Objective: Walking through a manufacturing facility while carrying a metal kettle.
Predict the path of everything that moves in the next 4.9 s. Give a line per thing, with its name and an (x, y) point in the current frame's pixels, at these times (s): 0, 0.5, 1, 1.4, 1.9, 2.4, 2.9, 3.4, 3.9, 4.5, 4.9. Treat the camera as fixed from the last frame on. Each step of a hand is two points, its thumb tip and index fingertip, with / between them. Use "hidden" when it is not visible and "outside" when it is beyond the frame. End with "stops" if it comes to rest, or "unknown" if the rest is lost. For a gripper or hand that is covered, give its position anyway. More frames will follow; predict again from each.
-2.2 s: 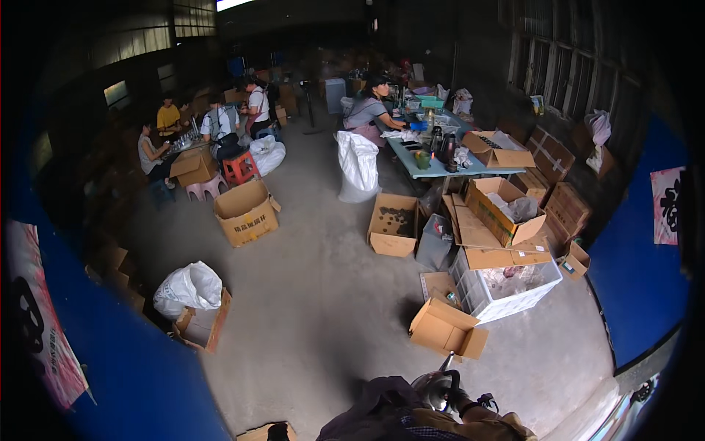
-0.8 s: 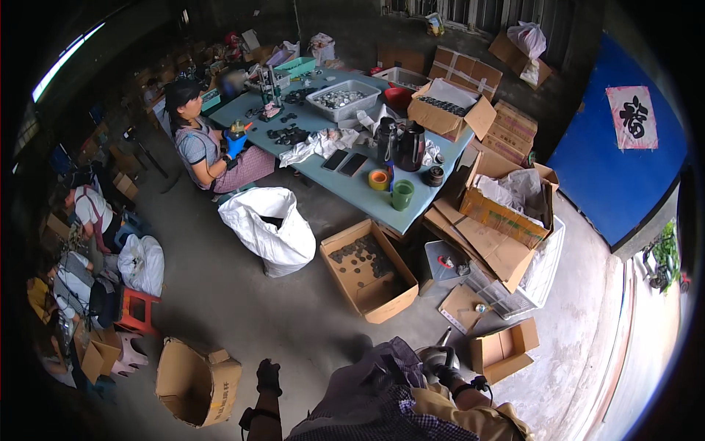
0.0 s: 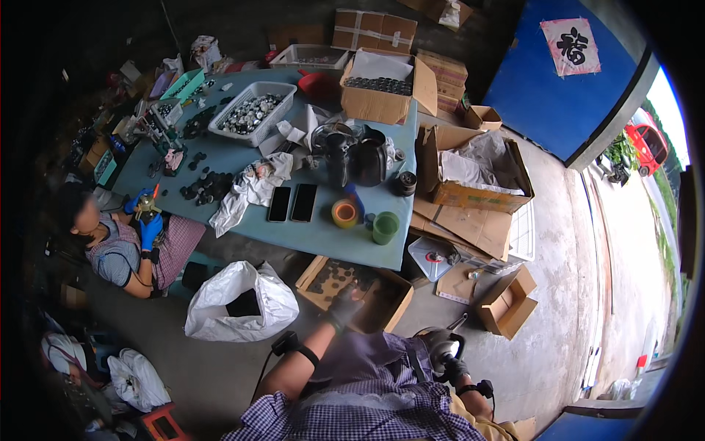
steel kettle with black handle: (438, 348) (419, 368) (428, 366) (434, 358) (426, 340) (425, 337) (447, 355) (465, 363) (476, 346) (465, 314) (455, 292)
green plastic cup: (384, 227) (384, 227) (380, 226) (389, 199) stops
left hand: (361, 301)/(354, 281) (394, 247)/(369, 218) (390, 234)/(375, 210) (396, 208)/(384, 185) (398, 213)/(383, 184) (359, 283)/(354, 260) (358, 286)/(353, 258) (359, 286)/(346, 258) (364, 285)/(348, 257) (370, 268)/(355, 254) (375, 186)/(361, 182)
right hand: (445, 355)/(443, 359) (428, 378)/(427, 380) (433, 374)/(432, 375) (438, 366)/(437, 366) (437, 363)/(437, 361) (437, 356)/(436, 354) (457, 368)/(455, 368) (471, 375)/(469, 376) (483, 359)/(481, 357) (480, 324)/(479, 322) (470, 302)/(469, 301)

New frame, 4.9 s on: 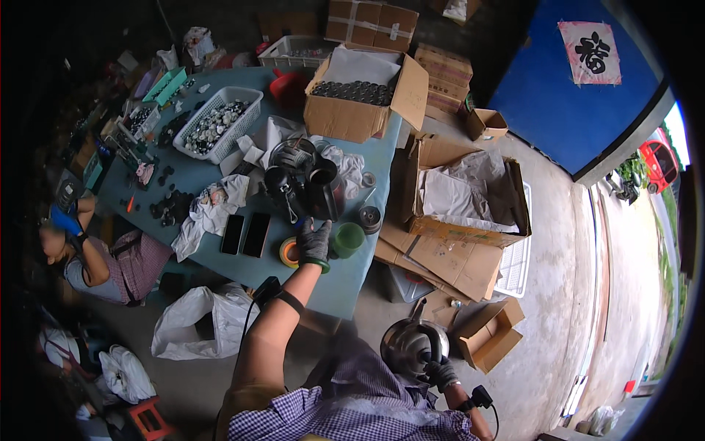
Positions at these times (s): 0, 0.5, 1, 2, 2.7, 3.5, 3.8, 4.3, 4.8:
steel kettle with black handle: (414, 347) (407, 330) (407, 328) (407, 319) (398, 294) (395, 290) (395, 290) (389, 282) (389, 245)
left hand: (330, 224)/(315, 218) (361, 252)/(343, 225) (363, 251)/(351, 222) (422, 346)/(428, 330) (418, 312)/(418, 287) (415, 310)/(417, 289) (415, 308)/(413, 288) (410, 299)/(414, 278) (427, 270)/(437, 241)
right hand: (428, 361)/(428, 358) (420, 348)/(420, 344) (419, 346)/(418, 343) (421, 338)/(420, 330) (422, 308)/(419, 291) (408, 293)/(408, 284) (413, 301)/(410, 289) (421, 285)/(420, 285) (434, 241)/(433, 248)

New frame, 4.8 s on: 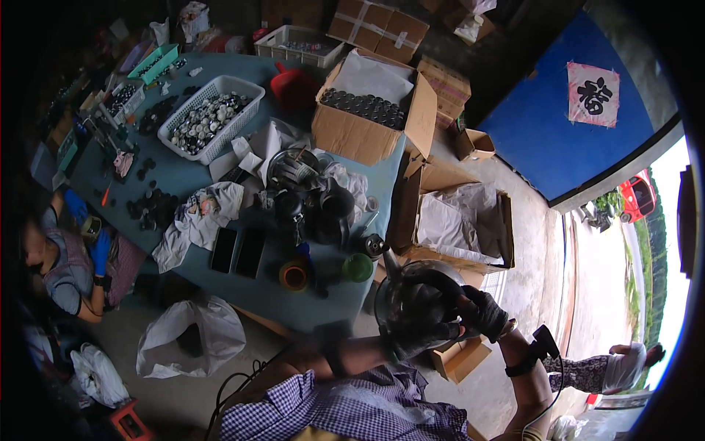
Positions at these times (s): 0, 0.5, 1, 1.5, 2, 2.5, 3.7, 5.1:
steel kettle with black handle: (419, 299) (425, 258) (425, 263) (425, 266) (424, 266) (423, 270) (430, 275) (438, 279)
left hand: (459, 329)/(467, 303) (471, 278)/(469, 249) (458, 277)/(461, 252) (464, 277)/(453, 235) (447, 270)/(441, 231) (440, 270)/(439, 244) (441, 260)/(441, 245) (412, 242)/(434, 224)
right hand: (460, 299)/(453, 300) (462, 244)/(456, 243) (443, 235)/(447, 245) (440, 233)/(442, 243) (434, 227)/(439, 245) (433, 230)/(439, 245) (429, 254)/(434, 247) (419, 259)/(410, 230)

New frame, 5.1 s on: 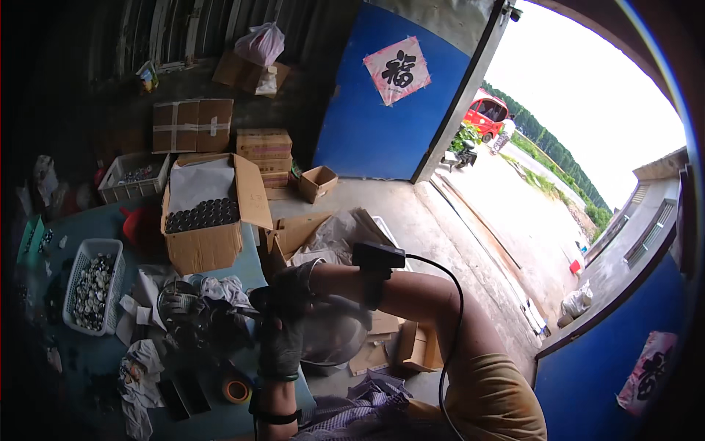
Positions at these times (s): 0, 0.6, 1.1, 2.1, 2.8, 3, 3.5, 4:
steel kettle with black handle: (319, 325) (314, 328) (309, 332) (305, 332) (308, 328) stops
left hand: (280, 313)/(285, 290) (300, 312)/(293, 293) (282, 314)/(281, 290) (272, 316)/(272, 290) stops
right hand: (292, 323)/(274, 305) (292, 321)/(263, 309) (299, 315)/(273, 304) (273, 307)/(275, 299) (268, 300)/(278, 301) (267, 302)/(276, 301) (266, 302)/(280, 301) (271, 298)/(279, 300)

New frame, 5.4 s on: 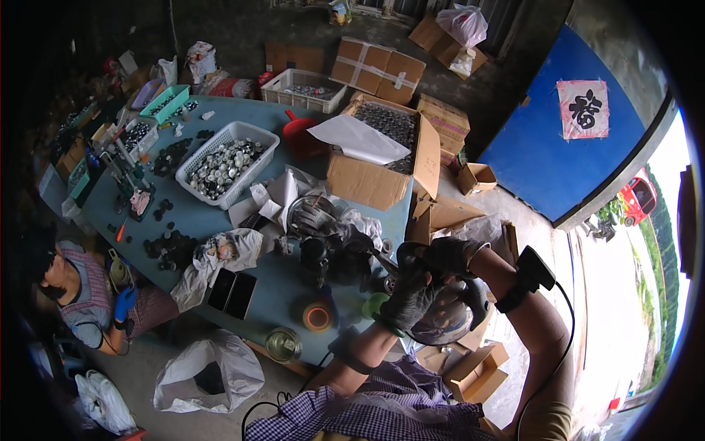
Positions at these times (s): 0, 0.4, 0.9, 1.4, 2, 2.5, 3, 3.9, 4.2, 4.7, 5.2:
steel kettle with black handle: (438, 301) (428, 303) (428, 303) (425, 300) (422, 292) (420, 359) (378, 425) (345, 424) (328, 432) (338, 431) (340, 427)
left hand: (423, 271)/(438, 254) (414, 272)/(421, 254) (416, 277)/(421, 256) (417, 276)/(424, 258) (451, 291)/(451, 268) (459, 365)/(467, 352) (404, 423)/(397, 404) (357, 412)/(342, 384) (344, 423)/(342, 401) (345, 440)/(337, 417) (355, 420)/(351, 391)
right hand: (420, 263)/(425, 265) (422, 282)/(415, 268) (414, 268)/(415, 265) (426, 276)/(413, 263) (443, 264)/(446, 274) (458, 340)/(458, 317) (402, 413)/(390, 389) (329, 411)/(321, 383) (314, 413)/(301, 386) (353, 394)/(337, 369) (325, 413)/(315, 386)

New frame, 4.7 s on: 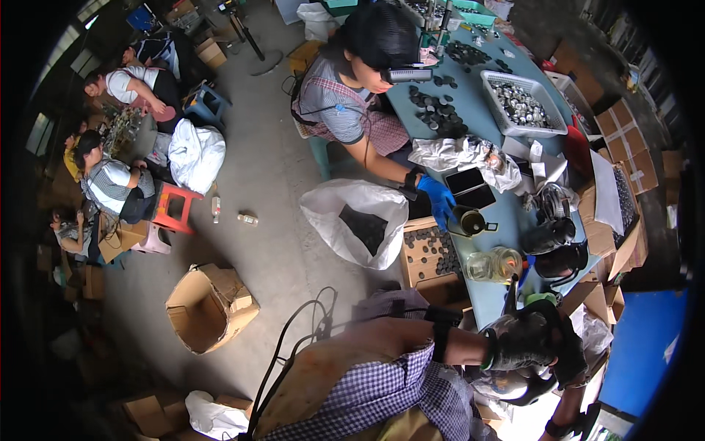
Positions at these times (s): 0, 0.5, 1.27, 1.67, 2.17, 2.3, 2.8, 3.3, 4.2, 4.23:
steel kettle with black handle: (515, 358) (528, 356) (527, 356) (530, 359) (535, 362) (534, 363) (534, 363) (533, 362) (527, 358) (527, 358)
left hand: (547, 364)/(546, 345) (533, 360)/(548, 337) (534, 358)/(554, 333) (533, 359)/(550, 336) (541, 361)/(555, 338) (543, 362)/(556, 338) (546, 356)/(556, 343) (545, 356)/(556, 339) (528, 367)/(541, 352) (530, 367)/(536, 358)

